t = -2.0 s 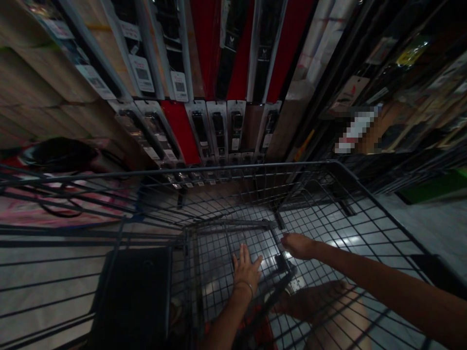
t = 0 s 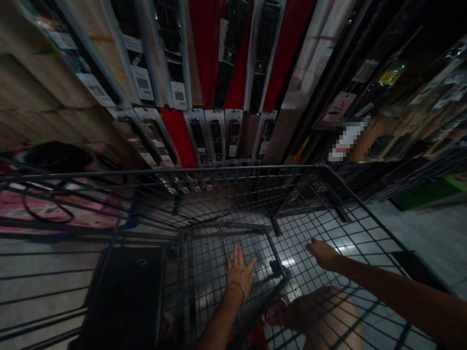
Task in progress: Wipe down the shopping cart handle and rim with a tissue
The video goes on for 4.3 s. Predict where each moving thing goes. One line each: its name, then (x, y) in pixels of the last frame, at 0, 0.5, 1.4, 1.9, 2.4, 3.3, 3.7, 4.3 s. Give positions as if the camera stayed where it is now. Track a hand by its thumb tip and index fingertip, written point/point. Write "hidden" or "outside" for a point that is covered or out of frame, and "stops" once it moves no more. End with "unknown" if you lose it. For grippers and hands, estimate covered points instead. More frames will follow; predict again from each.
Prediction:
small crumpled tissue: (310, 244) (289, 246) (247, 250) (253, 264) (248, 267) (239, 273) (232, 263) (221, 250)
left hand: (253, 274)/(255, 258) (252, 271)/(253, 256) (206, 277)/(214, 256) (210, 288)/(214, 259) (214, 290)/(216, 260) (217, 289)/(219, 260) stops
right hand: (321, 253)/(309, 253) (307, 269)/(302, 263) (250, 259)/(251, 260) (261, 271)/(256, 275) (251, 309)/(243, 310) (249, 277)/(241, 283) (245, 333)/(246, 339) (225, 252)/(220, 255)

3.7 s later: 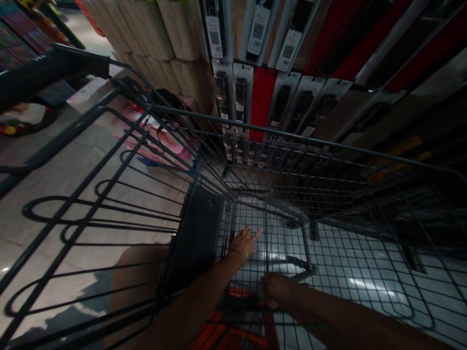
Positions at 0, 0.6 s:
small crumpled tissue: (273, 238) (266, 223)
right hand: (270, 297)/(270, 303) (270, 226)/(263, 226)

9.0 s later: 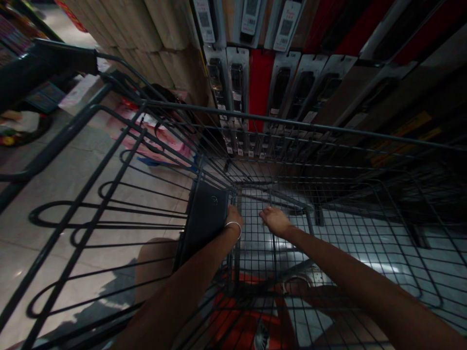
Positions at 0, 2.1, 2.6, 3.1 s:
left hand: (244, 219)/(244, 217) (248, 246)/(254, 232) (248, 244)/(253, 232) (249, 242)/(255, 230)
right hand: (266, 222)/(262, 221) (277, 238)/(275, 240) unknown

